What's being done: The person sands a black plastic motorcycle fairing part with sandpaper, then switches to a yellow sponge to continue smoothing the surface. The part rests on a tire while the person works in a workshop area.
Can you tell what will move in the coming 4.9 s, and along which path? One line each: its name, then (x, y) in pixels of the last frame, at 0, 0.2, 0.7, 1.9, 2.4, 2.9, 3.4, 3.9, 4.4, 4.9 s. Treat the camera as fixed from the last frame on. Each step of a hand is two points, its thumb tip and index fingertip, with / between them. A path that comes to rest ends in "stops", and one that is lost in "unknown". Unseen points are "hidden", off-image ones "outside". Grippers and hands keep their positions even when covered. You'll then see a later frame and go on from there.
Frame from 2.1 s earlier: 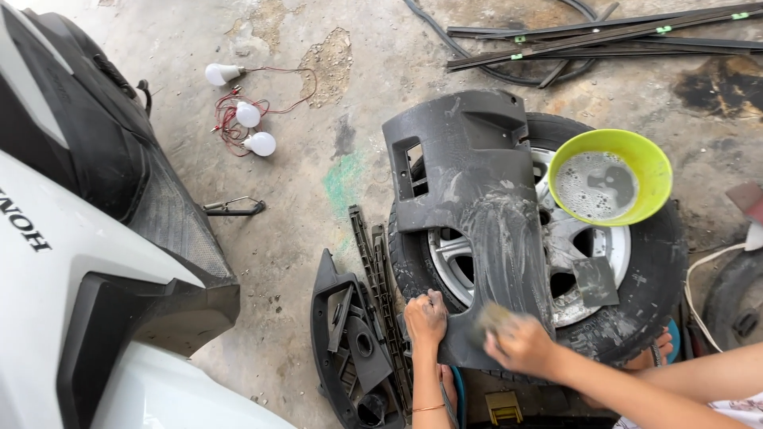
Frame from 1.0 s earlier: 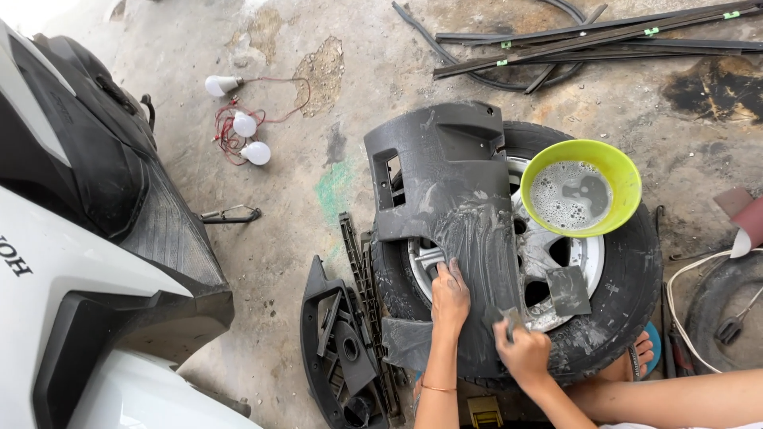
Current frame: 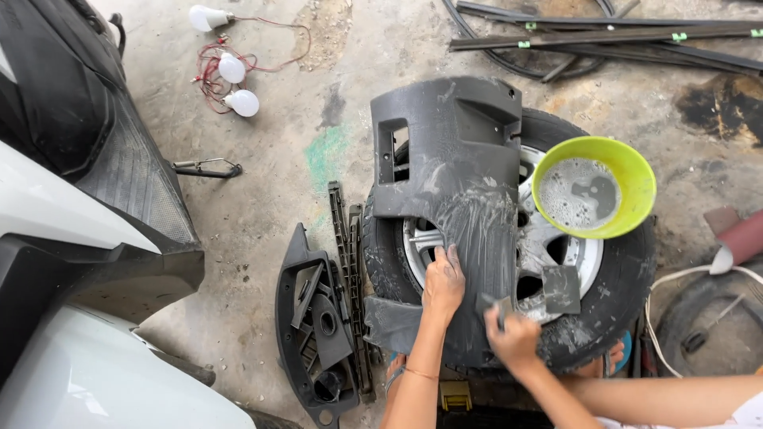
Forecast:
black plastic fairing panel: (465, 200) (467, 203) (458, 210) (449, 209) (455, 212) (468, 210) (465, 207) (472, 203) (467, 207) (458, 214)
yellow sponge with sandpaper: (502, 309) (510, 214) (488, 207) (446, 318) (469, 260) (500, 250) (509, 252) (514, 259) (515, 245) (488, 215)
left hand: (454, 253)/(450, 262) (453, 252)/(450, 262) (442, 275)/(440, 293) (394, 291)/(401, 304) (420, 289)/(425, 296) (463, 252)/(453, 255) (455, 240)/(453, 252) (451, 241)/(452, 256) (449, 241)/(451, 256) (433, 278)/(433, 276)
right hand: (495, 308)/(499, 333) (497, 219)/(498, 240) (485, 210)/(488, 234) (438, 316)/(451, 327) (468, 265)/(476, 282) (501, 257)/(507, 284) (501, 256)/(502, 279) (507, 262)/(503, 285) (509, 245)/(508, 269) (478, 223)/(480, 248)

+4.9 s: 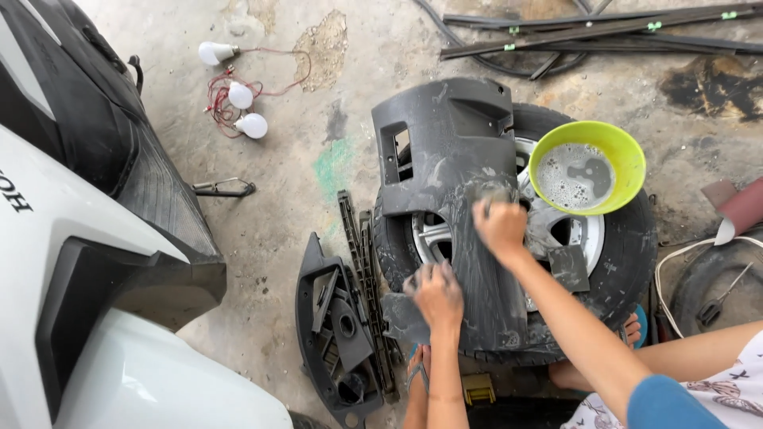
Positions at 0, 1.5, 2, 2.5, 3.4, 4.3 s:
black plastic fairing panel: (463, 200) (473, 199) (448, 192) (392, 247) (387, 237) (392, 229)
yellow sponge with sandpaper: (491, 198) (549, 318) (562, 298) (549, 265) (600, 145) (486, 226)
left hand: (445, 263)/(445, 262) (473, 236)/(463, 254) (471, 221)/(433, 234) (427, 250)/(429, 265) (423, 240)/(421, 254) (473, 295)/(473, 288)
right hand: (483, 206)/(487, 230) (532, 312)/(564, 338) (570, 293)/(559, 300) (550, 268)/(560, 298) (591, 146)/(608, 162) (486, 228)/(494, 222)

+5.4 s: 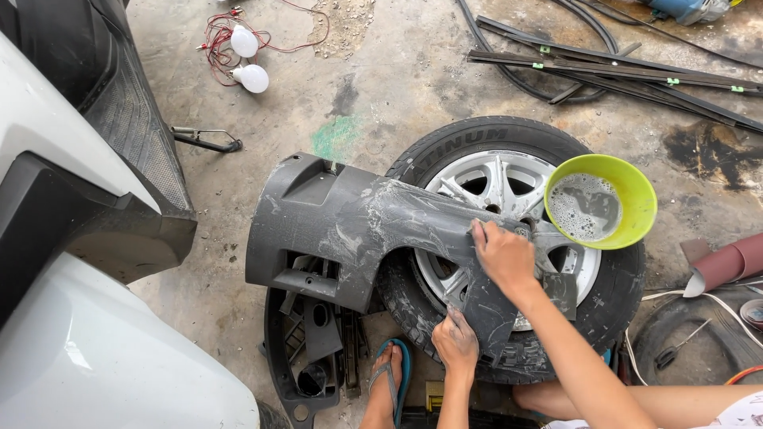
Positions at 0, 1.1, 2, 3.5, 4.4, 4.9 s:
yellow sponge with sandpaper: (482, 228) (491, 283) (470, 271) (481, 213) (515, 269) (500, 348)
right hand: (476, 227)/(487, 246) (477, 286)/(485, 279) (459, 272)/(463, 270) (469, 216)/(481, 242) (496, 273)/(506, 288) (496, 341)/(499, 358)

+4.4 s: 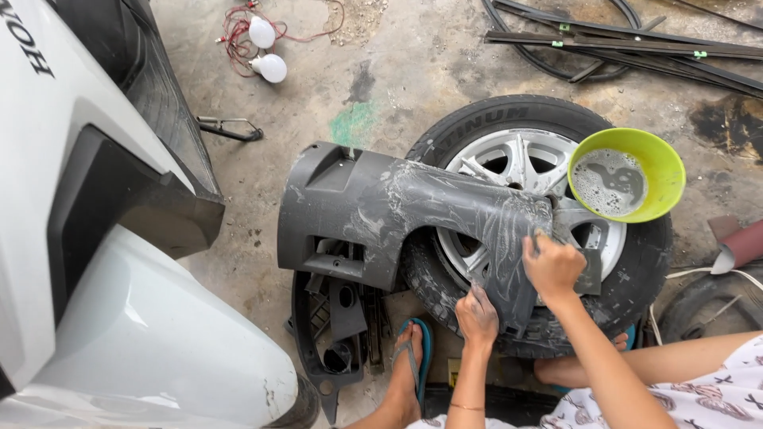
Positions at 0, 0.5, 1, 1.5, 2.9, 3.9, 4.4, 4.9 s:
yellow sponge with sandpaper: (536, 240) (523, 316) (515, 309) (509, 262) (509, 197) (492, 246) (494, 256) (492, 237)
right hand: (518, 244)/(527, 259) (519, 309)/(522, 326) (508, 304)/(510, 308) (496, 261)/(502, 260) (503, 189)/(516, 218) (483, 254)/(486, 242) (485, 256)/(490, 249) (484, 237)/(490, 230)

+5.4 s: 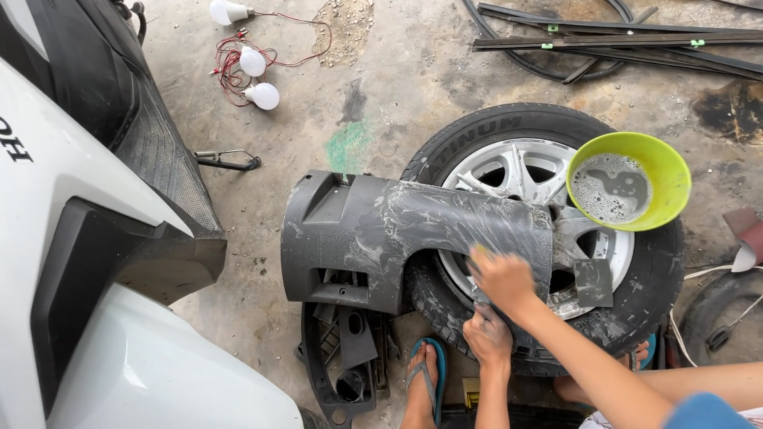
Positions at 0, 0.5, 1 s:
yellow sponge with sandpaper: (479, 254) (499, 222) (505, 193)
right hand: (464, 260)/(473, 249) (489, 219)/(500, 236) (501, 196)/(511, 221)

